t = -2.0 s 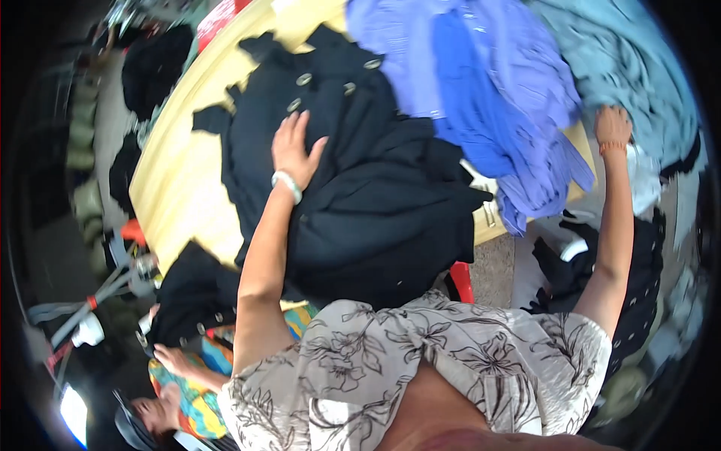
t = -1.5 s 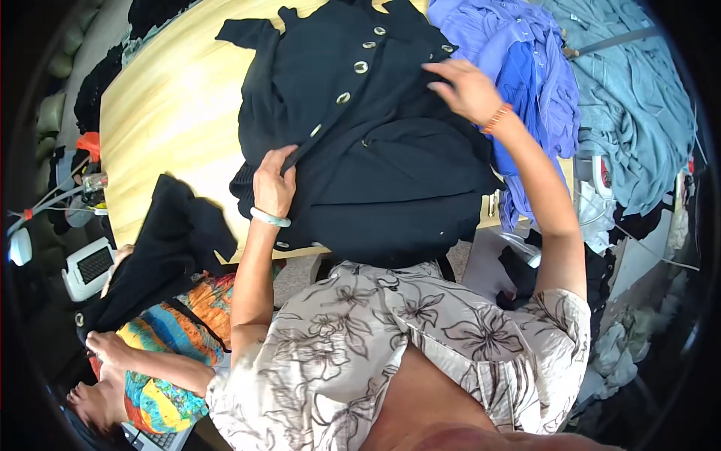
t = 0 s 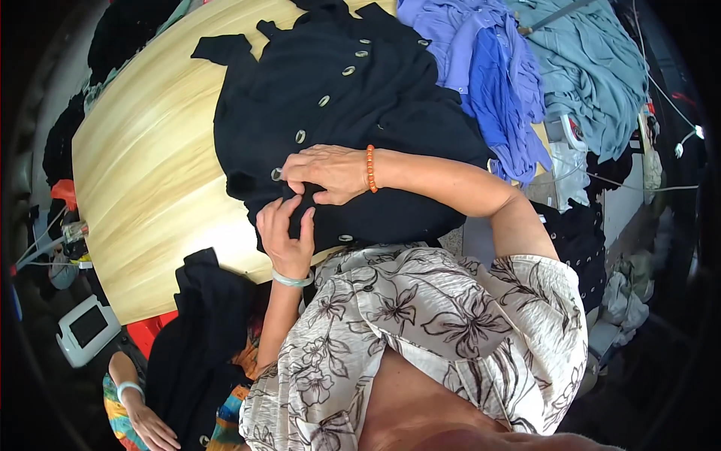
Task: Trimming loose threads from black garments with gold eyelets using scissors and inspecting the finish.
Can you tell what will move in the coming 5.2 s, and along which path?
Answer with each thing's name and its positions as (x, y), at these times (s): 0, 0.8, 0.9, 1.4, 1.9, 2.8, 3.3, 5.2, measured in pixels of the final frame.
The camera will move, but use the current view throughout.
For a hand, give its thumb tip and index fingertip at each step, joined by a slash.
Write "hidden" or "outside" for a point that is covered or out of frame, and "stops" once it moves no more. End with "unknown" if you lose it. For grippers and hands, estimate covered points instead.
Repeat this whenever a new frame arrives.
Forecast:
black knit cardigan with gold buttons: (338, 124) (343, 129) (338, 122) (341, 104) (327, 165) (354, 167) (356, 157) (361, 126)
left hand: (305, 211)/(296, 198) (300, 147)/(258, 139) (300, 142)/(267, 135) (283, 146)/(269, 146) (340, 245)/(328, 241) (387, 276)/(381, 273) (386, 241)/(381, 241) (355, 209)/(351, 207)
right hand: (319, 194)/(304, 188) (396, 42)/(360, 30) (383, 41)/(344, 30) outside (438, 49)/(432, 39) (417, 167)/(409, 136) (439, 145)/(437, 125) (468, 172)/(474, 160)

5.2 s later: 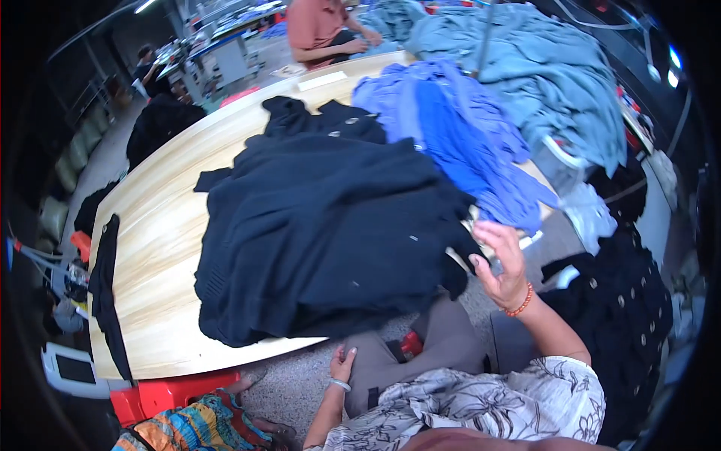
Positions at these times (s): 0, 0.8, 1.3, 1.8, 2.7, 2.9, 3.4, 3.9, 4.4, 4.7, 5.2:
black knit cardigan with gold buttons: (332, 231) (332, 231) (332, 231) (332, 231) (332, 231) (332, 231) (332, 231) (303, 237) (327, 234) (335, 251) (320, 237)
left hand: (350, 348)/(349, 347) (343, 354)/(338, 357) (373, 348)/(371, 347) (359, 378)/(356, 381) (353, 358)/(351, 359) (370, 387)/(366, 389) (314, 335)/(273, 326) (307, 315)/(290, 306) (277, 362)/(270, 356) (242, 407)/(236, 394) (215, 314)/(214, 311)
right hand: (475, 257)/(479, 232) (434, 360)/(431, 336) (425, 339)/(426, 335) (444, 370)/(445, 371) (473, 322)/(472, 323) (476, 359)/(476, 362) (468, 323)/(465, 321) (312, 308)/(283, 304) (436, 235)/(426, 231) (471, 291)/(478, 271) (443, 199)/(441, 189)

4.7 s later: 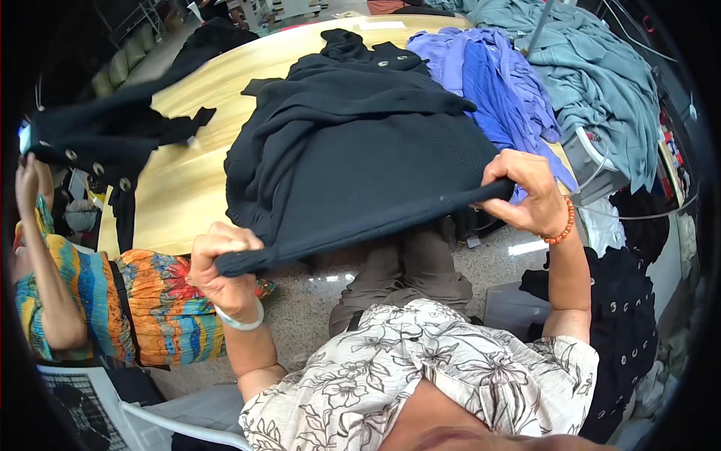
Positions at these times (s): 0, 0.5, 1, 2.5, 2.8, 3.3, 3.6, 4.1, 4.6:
black knit cardigan with gold buttons: (360, 158) (348, 150) (363, 153) (339, 153) (355, 147) (352, 147) (349, 150) (346, 150) (359, 145)
left hand: (237, 258)/(234, 246) (233, 189)/(233, 187) (262, 139)/(265, 129) (293, 220)/(274, 196) (303, 217)/(288, 198) (302, 229)/(295, 221) (298, 236)/(292, 221) (295, 216)/(290, 209) (291, 181)/(289, 173)
right hand: (480, 204)/(489, 184) (469, 123)/(469, 114) (435, 113)/(437, 98) (475, 147)/(461, 123) (524, 119)/(510, 111) (317, 230)/(287, 200) (310, 229)/(307, 216) (314, 228)/(314, 219) (316, 214)/(307, 199)

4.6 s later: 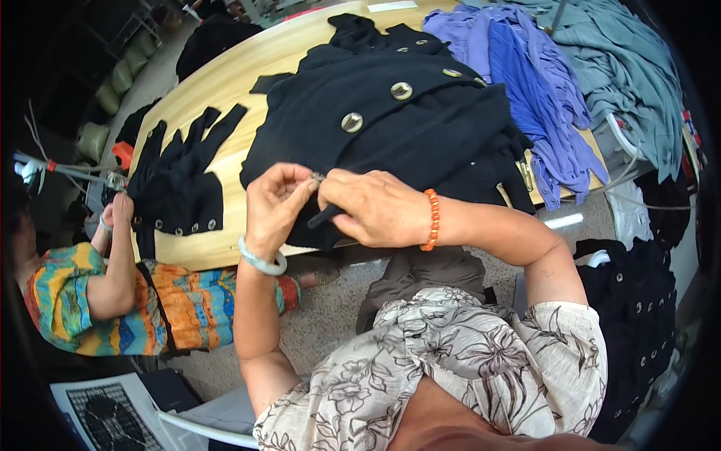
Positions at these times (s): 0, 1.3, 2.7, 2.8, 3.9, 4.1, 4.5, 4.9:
black knit cardigan with gold buttons: (383, 135) (365, 134) (351, 137) (354, 140) (392, 124) (417, 121) (415, 113) (417, 119)
left hand: (313, 183)/(310, 174) (314, 204)/(315, 188) (315, 202)/(316, 194) (314, 200)/(314, 193) (352, 143)/(348, 134) (351, 146)/(352, 143) (351, 183)/(355, 149) (338, 171)/(349, 156)
right hand: (341, 218)/(331, 204) (348, 202)/(331, 186) (351, 198)/(331, 177) (352, 196)/(332, 178) (377, 169)/(370, 156) (372, 164)/(369, 153) (372, 169)/(371, 148) (385, 166)/(367, 153)

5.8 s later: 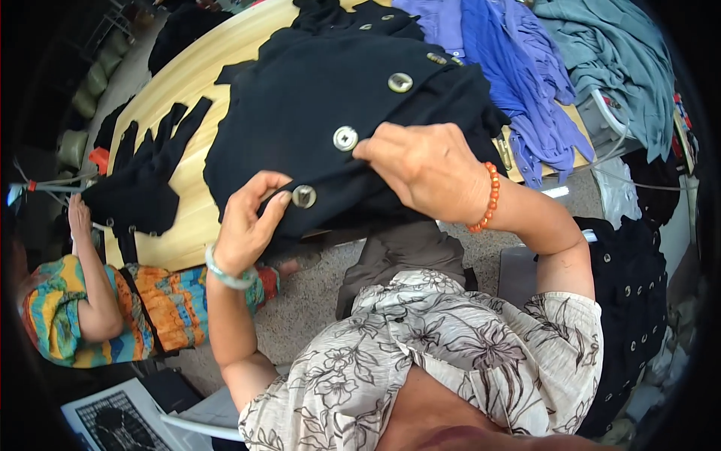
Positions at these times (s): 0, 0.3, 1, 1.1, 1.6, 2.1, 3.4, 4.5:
black knit cardigan with gold buttons: (344, 130) (336, 127) (374, 107) (372, 107) (367, 109) (369, 113) (381, 105) (378, 119)
left hand: (287, 197)/(287, 193) (291, 205)/(290, 200) (352, 150)/(353, 146) (350, 156)/(350, 149) (337, 170)/(346, 150) (326, 193)/(338, 178) (377, 162)/(379, 151) (367, 174)/(376, 166)
right hand: (387, 163)/(376, 156) (375, 164)/(375, 152) (373, 172)/(368, 149) (371, 176)/(362, 142) (374, 171)/(360, 144) (372, 192)/(351, 178) (397, 186)/(393, 149) (411, 174)/(395, 163)

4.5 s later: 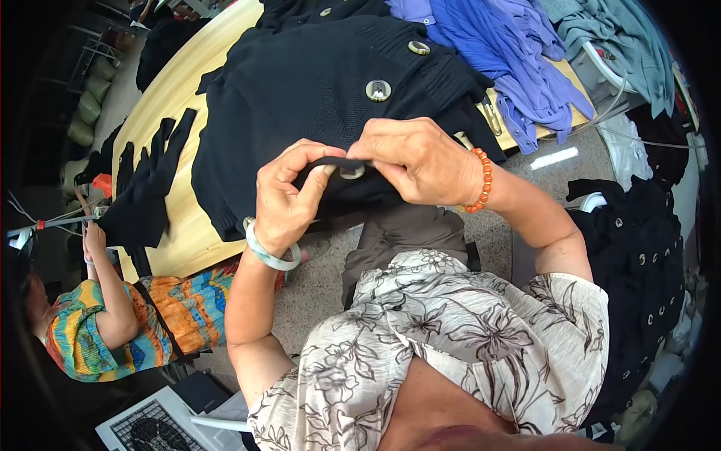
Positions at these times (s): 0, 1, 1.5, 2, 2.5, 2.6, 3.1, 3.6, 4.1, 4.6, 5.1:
black knit cardigan with gold buttons: (332, 107) (339, 102) (342, 105) (338, 108) (348, 102) (350, 107) (346, 105) (349, 102) (335, 104) (331, 113) (292, 131)
left hand: (331, 165)/(339, 155) (360, 148)/(358, 135) (362, 170)/(362, 137) (345, 158)/(354, 147) (356, 175)/(357, 167) (350, 169)/(349, 158) (410, 109)/(411, 97) (418, 115)/(414, 113) (399, 131)/(412, 116) (401, 129)/(413, 119) (270, 220)/(248, 173)
right hand: (378, 158)/(356, 149) (388, 175)/(382, 160) (379, 169)/(377, 134) (389, 155)/(375, 143) (385, 171)/(393, 156) (403, 166)/(412, 150) (446, 148)/(448, 134) (436, 143)/(436, 109) (445, 133)/(430, 111) (452, 136)/(438, 126) (506, 48)/(485, 48)

